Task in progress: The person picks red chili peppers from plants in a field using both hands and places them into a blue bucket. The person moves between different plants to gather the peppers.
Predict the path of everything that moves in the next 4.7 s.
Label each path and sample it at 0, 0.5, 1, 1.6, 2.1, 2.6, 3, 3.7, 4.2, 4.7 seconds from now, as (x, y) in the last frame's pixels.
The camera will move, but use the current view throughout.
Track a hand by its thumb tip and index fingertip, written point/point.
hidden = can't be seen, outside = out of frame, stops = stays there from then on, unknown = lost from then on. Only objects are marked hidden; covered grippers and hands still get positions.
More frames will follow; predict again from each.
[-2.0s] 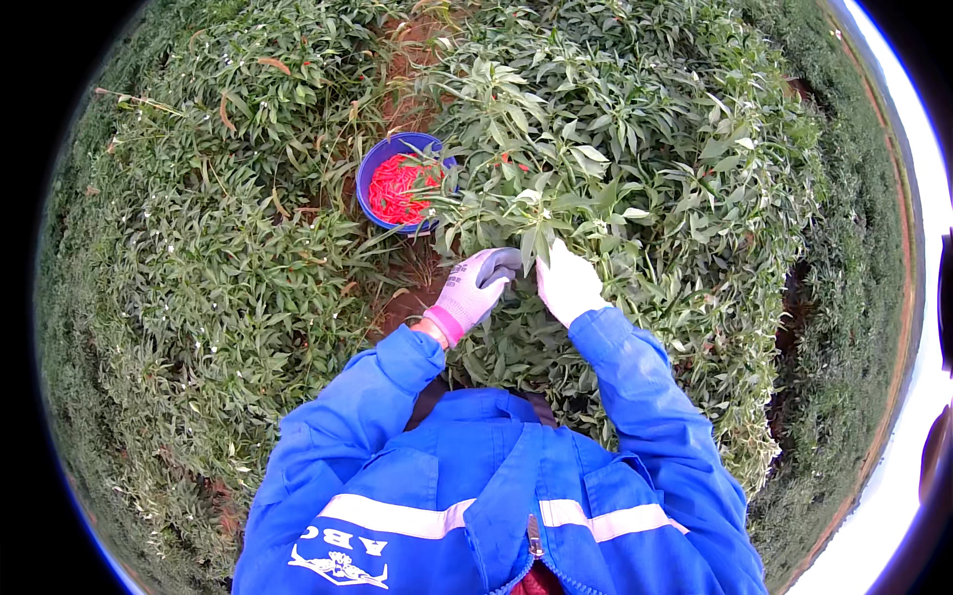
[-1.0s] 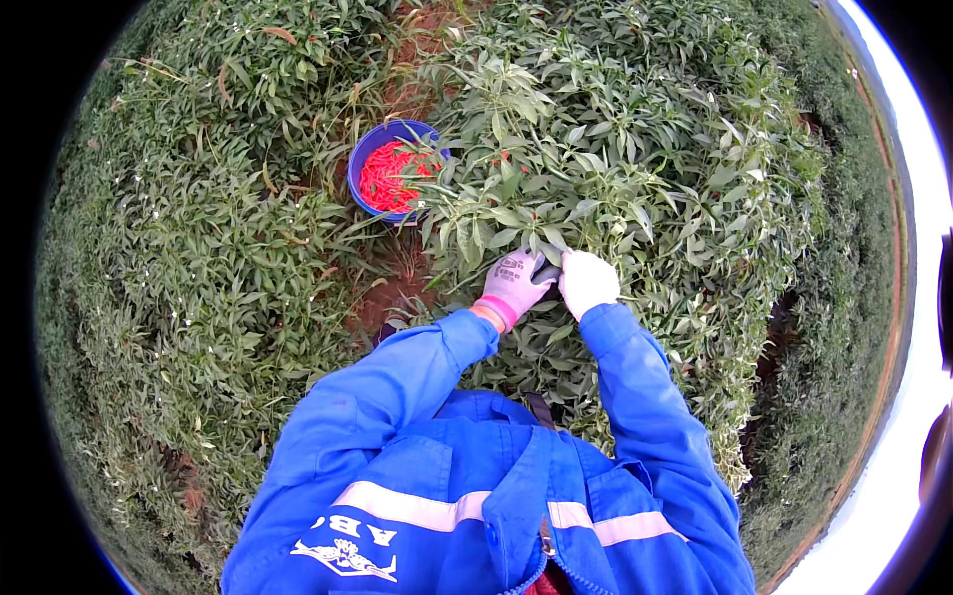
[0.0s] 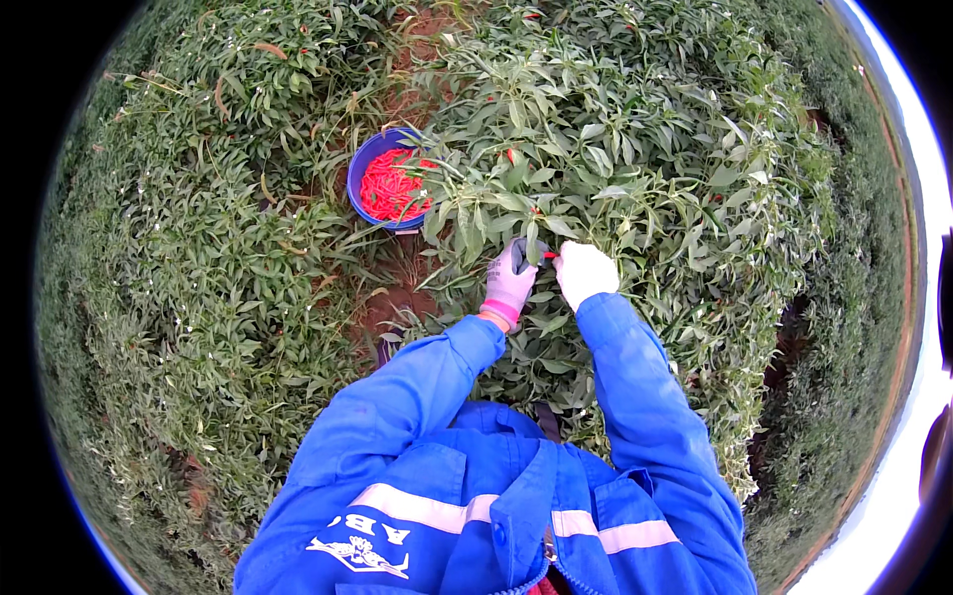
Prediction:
red chili pepper: (549, 256) (489, 236) (457, 240) hidden hidden hidden (465, 236) (469, 207) hidden hidden
red chili pepper: hidden hidden (505, 232) (526, 228) (524, 237) (516, 227) (477, 216) hidden hidden hidden
red chili pepper: (511, 155) (511, 155) (511, 155) (511, 155) (511, 155) (511, 155) (511, 155) (511, 155) (504, 172) (513, 181)
leafy chili plant: (539, 193) (537, 191) (516, 182) (532, 180) (539, 182) (533, 178) (518, 152) (513, 151) (517, 151) (522, 157)
left hand: (531, 261)/(531, 245) (473, 208)/(480, 200) (457, 219)/(464, 213) (497, 232)/(505, 233) (519, 243)/(519, 240) (519, 235)/(516, 231) (468, 207)/(475, 208) (478, 178)/(484, 178) (489, 182)/(492, 186) (497, 178)/(496, 184)
right hand: (560, 260)/(567, 261) (534, 255)/(543, 245) (515, 238)/(515, 231) (532, 233)/(536, 227) (532, 248)/(532, 241) (532, 232)/(533, 229) (514, 184)/(514, 178) (518, 185)/(528, 174) (518, 191)/(525, 188) (519, 197)/(530, 195)

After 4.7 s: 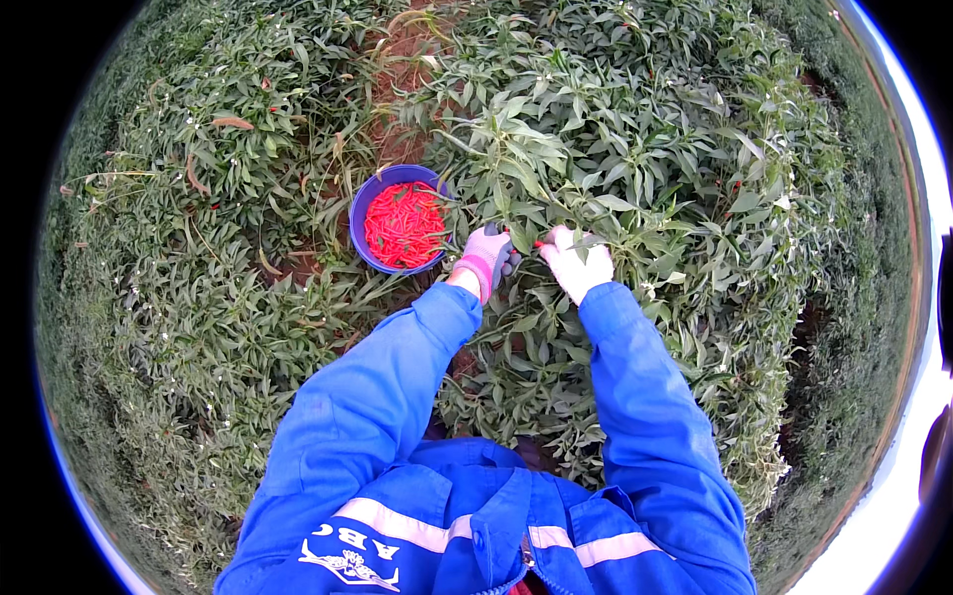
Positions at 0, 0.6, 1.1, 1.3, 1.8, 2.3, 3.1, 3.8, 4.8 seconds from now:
red chili pepper: hidden hidden hidden (478, 284) (381, 264) hidden hidden hidden hidden
red chili pepper: (539, 244) (523, 253) (520, 249) (518, 259) hidden hidden hidden hidden hidden
leafy chili plant: (539, 202) (532, 202) (526, 203) (532, 199) (541, 214) (500, 232) (607, 226) (590, 241) (560, 265)
left hand: (516, 229)/(516, 234) (503, 242)/(508, 243) (497, 247)/(501, 248) (489, 259)/(494, 254) (379, 238)/(381, 233) (397, 254)/(404, 244) (541, 273)/(542, 258) (563, 269)/(561, 263) (546, 287)/(540, 281)
right hand: (542, 248)/(553, 242) (539, 249)/(539, 227) (532, 246)/(540, 235) (534, 239)/(544, 229) (576, 258)/(575, 244) (537, 271)/(525, 249) (638, 243)/(641, 234) (641, 258)/(626, 254) (601, 331)/(602, 305)

